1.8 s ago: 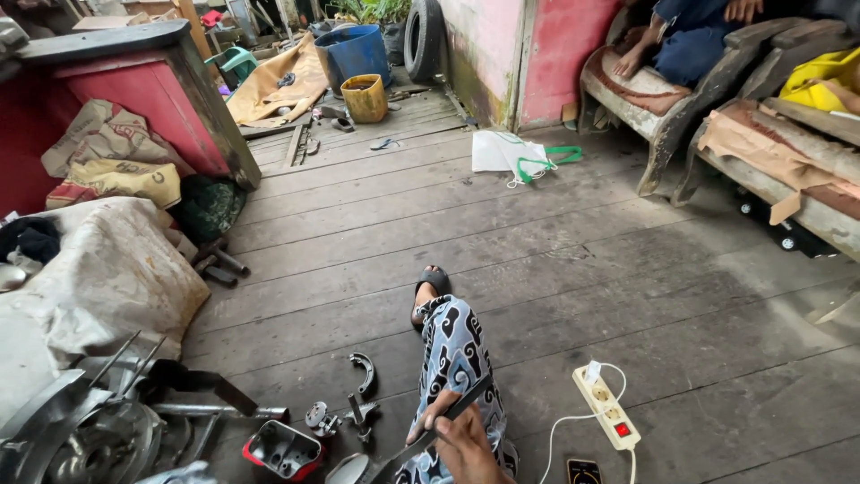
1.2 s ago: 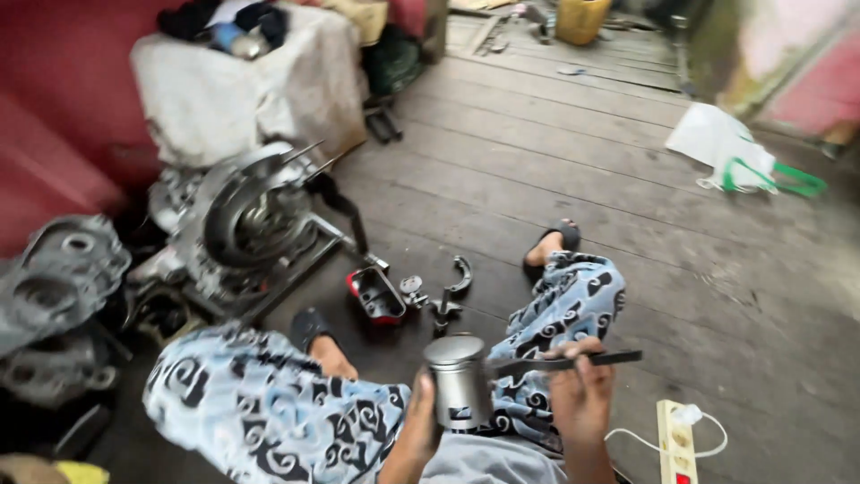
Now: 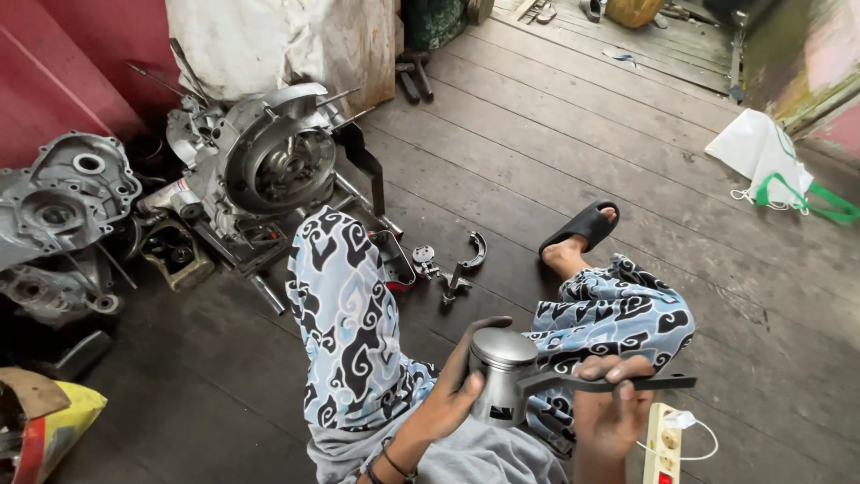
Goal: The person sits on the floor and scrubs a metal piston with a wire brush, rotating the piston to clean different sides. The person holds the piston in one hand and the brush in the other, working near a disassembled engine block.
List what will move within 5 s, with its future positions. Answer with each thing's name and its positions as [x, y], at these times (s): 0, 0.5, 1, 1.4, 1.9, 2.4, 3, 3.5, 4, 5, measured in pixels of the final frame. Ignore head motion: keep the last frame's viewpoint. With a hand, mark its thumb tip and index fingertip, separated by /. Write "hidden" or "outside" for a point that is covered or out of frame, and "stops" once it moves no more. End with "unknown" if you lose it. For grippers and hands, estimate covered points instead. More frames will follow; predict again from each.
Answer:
silver metal piston: [501, 375] [500, 375] [501, 373] [458, 375] [452, 370] [506, 378] [506, 360] [503, 363] [504, 363] [499, 375]
black-handled wire brush: [602, 384] [614, 379] [592, 386] [572, 376] [570, 377] [599, 381] [593, 382] [617, 378] [589, 394] [613, 379]
left hand: [479, 377]/[505, 321] [517, 418]/[508, 313] [517, 417]/[506, 313] [440, 408]/[424, 354] [449, 395]/[435, 328] [510, 399]/[500, 318] [524, 396]/[497, 300] [521, 394]/[484, 297] [523, 401]/[485, 300] [508, 409]/[493, 309]
right hand: [625, 382]/[616, 378] [636, 378]/[625, 376] [619, 384]/[605, 381] [598, 378]/[581, 369] [602, 376]/[585, 369] [620, 379]/[605, 376] [616, 383]/[604, 377] [635, 379]/[624, 376] [611, 392]/[599, 385] [635, 380]/[621, 375]

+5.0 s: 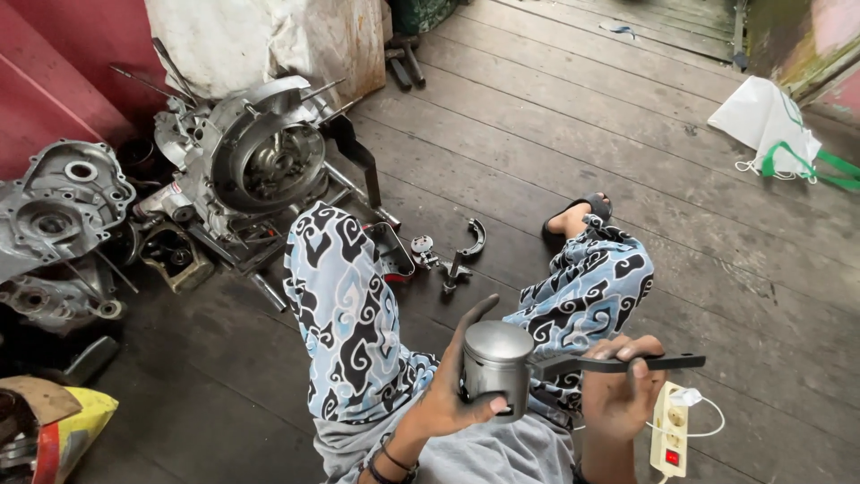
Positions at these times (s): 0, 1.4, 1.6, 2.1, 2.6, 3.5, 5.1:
silver metal piston: [497, 367] [497, 371] [497, 371] [493, 366] [511, 378] [533, 390] hidden
black-handled wire brush: [614, 364] [654, 377] [624, 378] [592, 364] [591, 369] [646, 373] [600, 362]
left hand: [506, 401]/[490, 300] [524, 395]/[505, 328] [522, 395]/[504, 327] [518, 392]/[499, 323] [532, 400]/[530, 335] [524, 385]/[541, 365] unknown
right hand: [636, 365]/[623, 360] [680, 394]/[667, 385] [683, 416]/[639, 411] [595, 360]/[598, 343] [578, 353]/[587, 376] [604, 368]/[620, 385] [573, 358]/[579, 372]

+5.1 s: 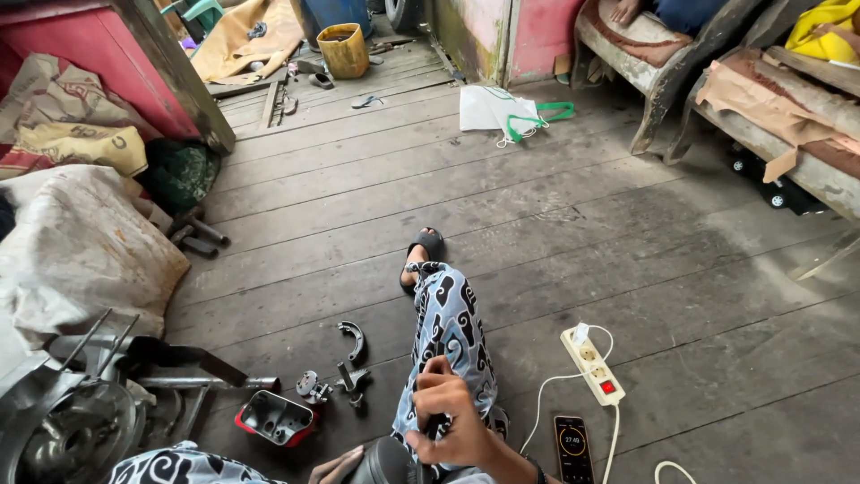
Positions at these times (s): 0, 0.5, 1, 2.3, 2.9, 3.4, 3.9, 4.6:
silver metal piston: hidden hidden [384, 471] outside outside outside outside [369, 453]
black-handled wire brush: [435, 414] [436, 411] [434, 422] [425, 403] [426, 415] [412, 467] [412, 443] [409, 462]
right hand: [406, 435]/[431, 434] [415, 408]/[435, 418] [402, 441]/[432, 437] [400, 395]/[433, 410] [405, 428]/[436, 431] [384, 467]/[423, 463] [378, 445]/[416, 449] [377, 453]/[411, 458]

